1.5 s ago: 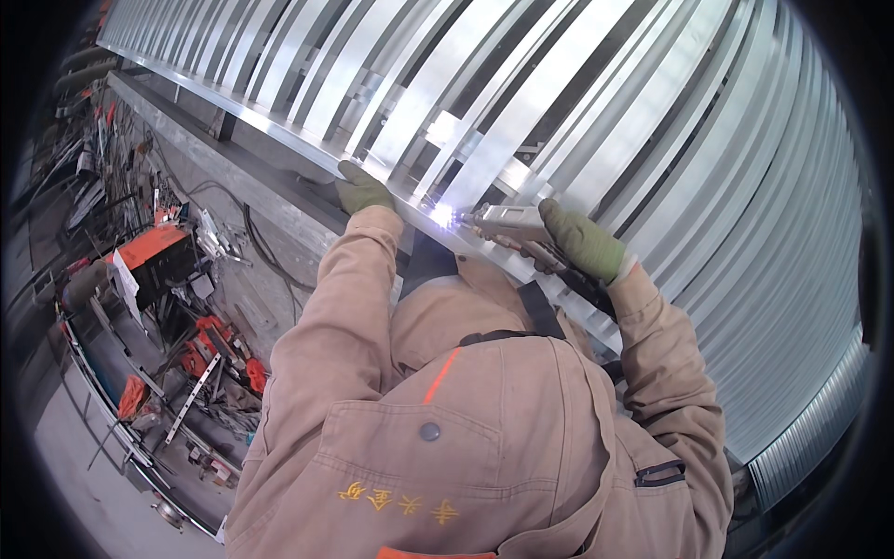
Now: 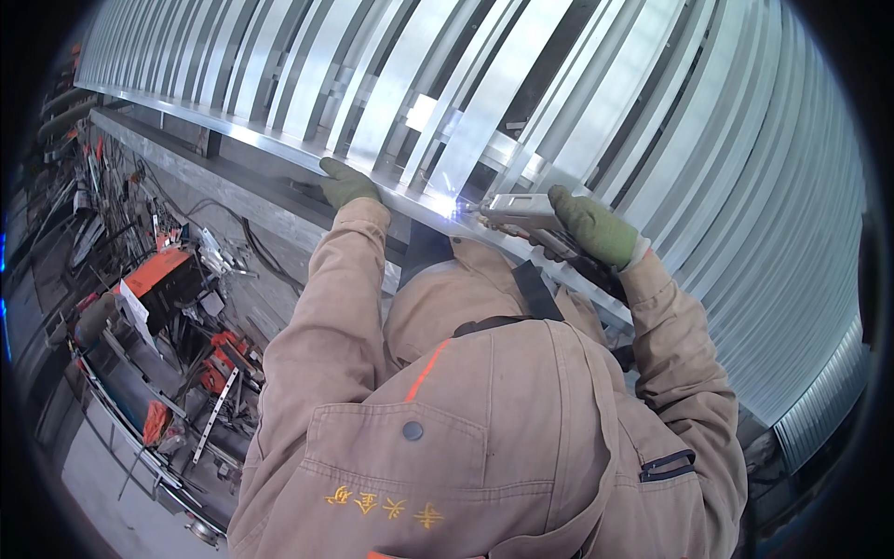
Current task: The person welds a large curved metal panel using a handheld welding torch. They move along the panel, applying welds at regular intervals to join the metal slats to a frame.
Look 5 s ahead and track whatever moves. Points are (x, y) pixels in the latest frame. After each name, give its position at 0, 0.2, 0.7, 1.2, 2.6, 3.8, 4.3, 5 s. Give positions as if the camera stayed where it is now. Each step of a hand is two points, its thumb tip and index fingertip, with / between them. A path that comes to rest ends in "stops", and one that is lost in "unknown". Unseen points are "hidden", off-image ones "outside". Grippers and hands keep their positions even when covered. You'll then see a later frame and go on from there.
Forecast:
silver handheld welding torch with black cable: (531, 212) (544, 222) (583, 238) (574, 255) (694, 500) (603, 313) (577, 278) (623, 285)
left hand: (320, 158)/(329, 173) (321, 158)/(334, 170) (330, 147)/(348, 156) (481, 304)/(507, 284) (543, 491)/(601, 449) (536, 402)/(556, 387) (547, 383)/(559, 366) (531, 168)/(503, 155)
right hand: (549, 189)/(531, 228) (571, 202)/(546, 229) (603, 268)/(581, 241) (574, 371)/(630, 295) (578, 554)/(583, 542) (544, 381)/(622, 336) (539, 336)/(594, 256) (620, 340)/(628, 273)

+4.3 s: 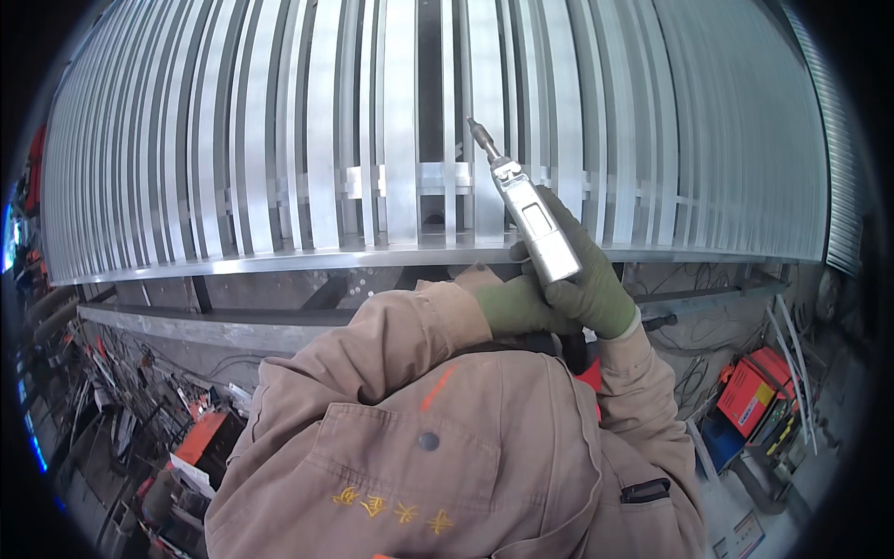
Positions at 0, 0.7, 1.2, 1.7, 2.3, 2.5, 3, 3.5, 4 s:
silver handheld welding torch with black cable: (535, 224) (578, 206) (552, 220) (554, 224) (547, 224) (545, 222) (552, 228) (549, 197) (561, 182)
left hand: (571, 329)/(577, 313) (463, 175)/(438, 181) (460, 273)/(440, 248) (451, 268)/(441, 252) (450, 267)/(441, 250) (451, 268)/(442, 251) (451, 264)/(440, 247) (396, 228)/(391, 228) (380, 213)/(363, 208)
right hand: (527, 282)/(536, 197) (598, 243)/(581, 199) (562, 264)/(558, 210) (563, 275)/(559, 216) (559, 274)/(554, 213) (554, 274)/(552, 213) (564, 277)/(555, 215) (577, 228)/(550, 191) (584, 186)/(566, 206)

